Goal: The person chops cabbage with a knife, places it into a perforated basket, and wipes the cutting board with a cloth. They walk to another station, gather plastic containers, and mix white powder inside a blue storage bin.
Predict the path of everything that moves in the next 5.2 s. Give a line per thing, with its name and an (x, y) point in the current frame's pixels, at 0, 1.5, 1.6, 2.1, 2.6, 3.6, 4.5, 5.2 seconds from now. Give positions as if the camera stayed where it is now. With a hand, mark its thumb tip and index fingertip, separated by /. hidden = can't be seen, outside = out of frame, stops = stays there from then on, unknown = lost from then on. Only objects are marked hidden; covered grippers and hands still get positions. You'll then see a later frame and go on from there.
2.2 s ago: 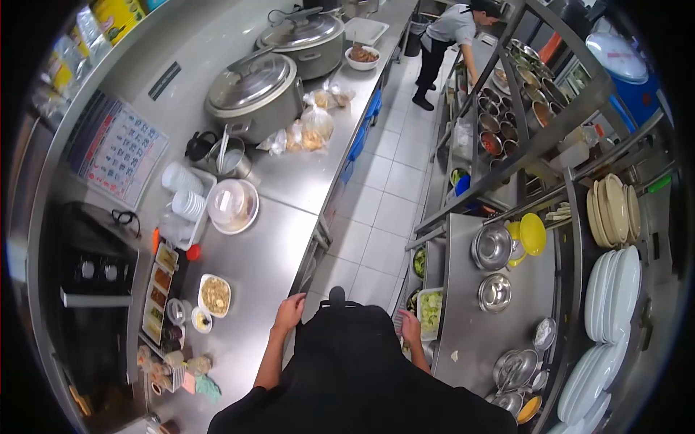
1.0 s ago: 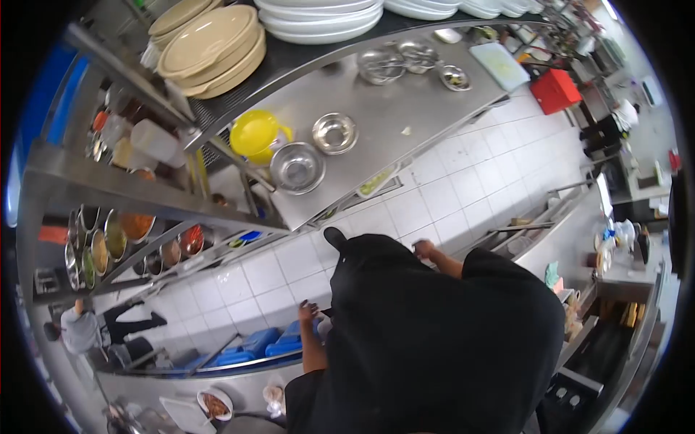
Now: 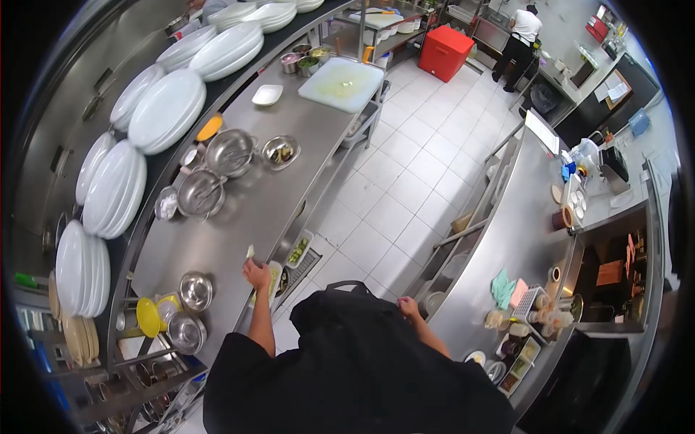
blue cloth: hidden (392, 11) (392, 11) (392, 11) (392, 11) (417, 47) (348, 65) (357, 60)
left hand: (261, 265)/(250, 257) (388, 123)/(388, 126) (386, 129)/(386, 132) (400, 81)/(400, 85) (422, 75)/(422, 79) (463, 106)/(462, 107) (410, 123)/(406, 127) (230, 239)/(235, 233)
right hand: (400, 301)/(397, 300) (467, 139)/(468, 142) (463, 121)/(464, 124) (431, 63)/(429, 65) (399, 13)/(398, 11) (412, 43)/(410, 50) (354, 70)/(349, 64) (356, 64)/(359, 60)

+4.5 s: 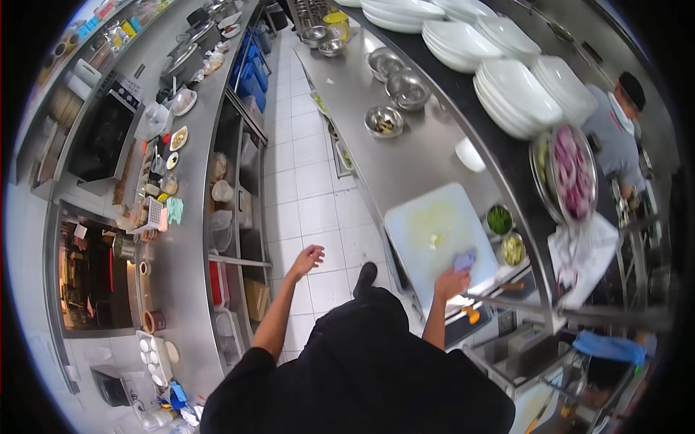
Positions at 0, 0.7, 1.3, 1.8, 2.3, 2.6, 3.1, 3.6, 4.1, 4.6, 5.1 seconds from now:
blue cloth: (464, 261) (465, 282) (376, 217) (375, 250) (471, 269) (453, 233) (474, 225) (423, 184) (423, 145) (370, 183) (415, 196)
steel mixing bowl: (315, 36) (315, 36) (311, 33) (311, 38) (308, 152) (355, 198) (366, 203) (369, 204) (362, 202) (356, 197) (354, 196)
left hand: (319, 249)/(323, 249) (327, 58)/(331, 64) (315, 39)/(315, 38) (300, 50)/(305, 51) (296, 157)/(299, 161) (343, 200)/(348, 200) (357, 211)/(358, 202) (361, 212)/(359, 202) (352, 216)/(352, 204) (349, 209)/(351, 198) (343, 204)/(348, 200)
right hand: (453, 268)/(468, 269) (458, 275)/(466, 289) (389, 215)/(385, 222) (377, 254)/(383, 265) (463, 275)/(475, 279) (439, 238)/(451, 241) (467, 235)/(478, 233) (427, 190)/(436, 189) (425, 152)/(429, 143) (370, 195)/(373, 186) (418, 201)/(423, 196)

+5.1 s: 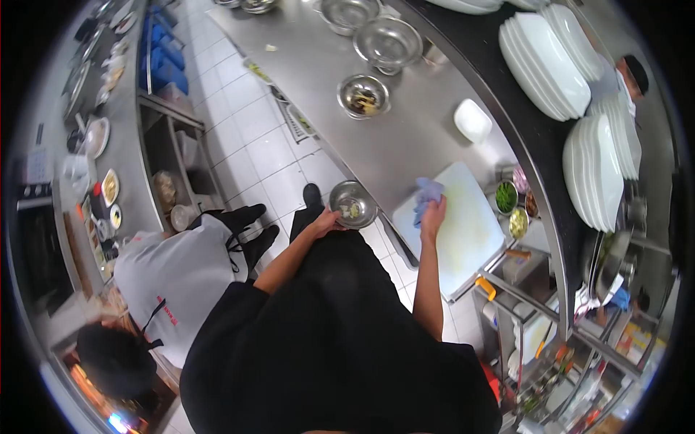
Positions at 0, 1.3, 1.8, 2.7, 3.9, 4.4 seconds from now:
blue cloth: (428, 196) (261, 64) (283, 39) (408, 192) (457, 245) (454, 241)
steel mixing bowl: (353, 204) (234, 61) (232, 54) (251, 115) (433, 207) (478, 353)
left hand: (342, 215)/(342, 204) (229, 69)/(228, 64) (224, 62)/(225, 59) (239, 118)/(245, 123) (415, 187)/(420, 185) (474, 291)/(473, 282)
right hand: (432, 202)/(434, 192) (244, 44)/(247, 40) (256, 30)/(263, 19) (404, 173)/(422, 167) (464, 256)/(473, 263) (467, 361)/(471, 365)

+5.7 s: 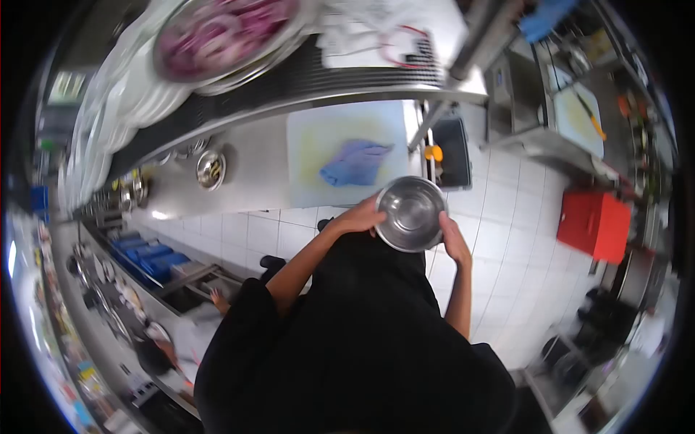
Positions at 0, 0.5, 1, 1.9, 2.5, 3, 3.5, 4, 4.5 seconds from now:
blue cloth: (354, 163) (341, 170) (282, 168) hidden hidden hidden hidden hidden hidden
steel mixing bowl: (410, 214) (256, 203) (236, 240) (143, 200) (161, 199) (132, 191) (132, 191) hidden hidden
left hand: (387, 218)/(393, 196) (246, 240)/(251, 234) (209, 275)/(215, 270) (128, 218)/(131, 217) (135, 226)/(139, 225) (127, 243)/(130, 238) (123, 260)/(127, 256) (126, 266)/(129, 266) (104, 269)/(107, 266)
right hand: (442, 214)/(429, 221) (339, 182)/(335, 165) (278, 192)/(270, 176) (240, 186)/(249, 170) (135, 202)/(138, 198) (124, 198)/(127, 196) (144, 251)/(146, 252) (137, 246)/(140, 247) (121, 240)/(123, 242)

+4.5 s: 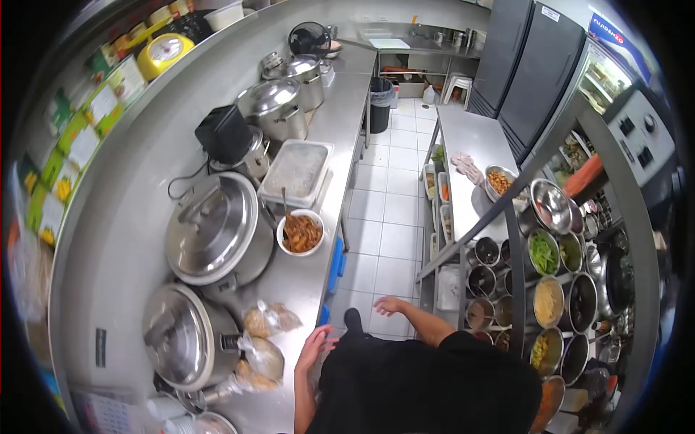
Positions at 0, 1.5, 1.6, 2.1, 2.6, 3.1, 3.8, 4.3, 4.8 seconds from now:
left hand: (322, 332)/(330, 327) (384, 94)/(384, 96) (392, 80)/(393, 80) (387, 100)/(386, 103) (402, 86)/(401, 89) (424, 48)/(424, 50) (441, 38)/(440, 40) (454, 34)/(455, 36) (458, 34)/(459, 37)
right hand: (379, 308)/(372, 306) (450, 105)/(448, 107) (457, 110)/(455, 111) (465, 92)/(466, 93) (438, 51)/(436, 51) (459, 44)/(458, 45) (491, 38)/(494, 42) (488, 41)/(493, 44) (477, 42)/(481, 45)

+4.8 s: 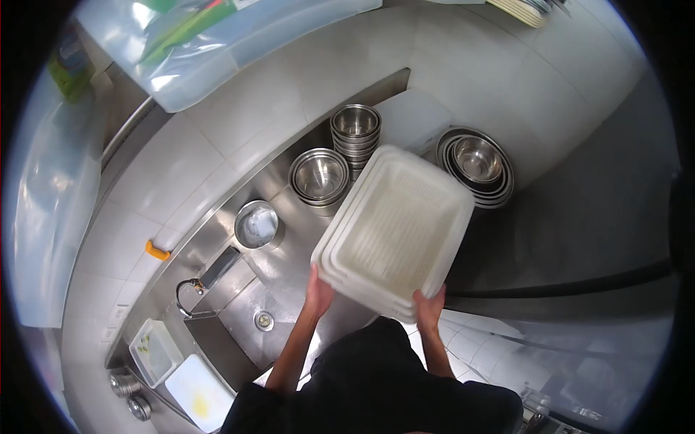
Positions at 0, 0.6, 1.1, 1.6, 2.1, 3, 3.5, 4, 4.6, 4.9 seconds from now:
stack of white perforated baskets: (395, 232) (379, 246) (377, 236) (381, 231) (383, 232) (376, 233) (376, 233) (376, 233) (376, 233) hidden
translucent plastic container: (413, 119) (413, 119) (413, 119) (409, 113) (411, 109) (407, 116) (405, 99) (411, 77) (217, 413) outside
left hand: (324, 269)/(329, 257) (329, 275)/(325, 267) (338, 277)/(331, 269) (339, 269)/(335, 263) (339, 270)/(333, 261) (295, 342)/(295, 333) (283, 357)/(281, 348) (282, 393)/(280, 385) (353, 428)/(354, 424) outside
right hand: (418, 293)/(435, 277) (413, 174)/(420, 160) (399, 150)/(396, 153) (414, 146)/(411, 147) (424, 131)/(423, 135) (425, 136)/(419, 142) (428, 111)/(425, 113) (430, 73)/(421, 70) (331, 367)/(307, 327) (173, 415)/(172, 409)

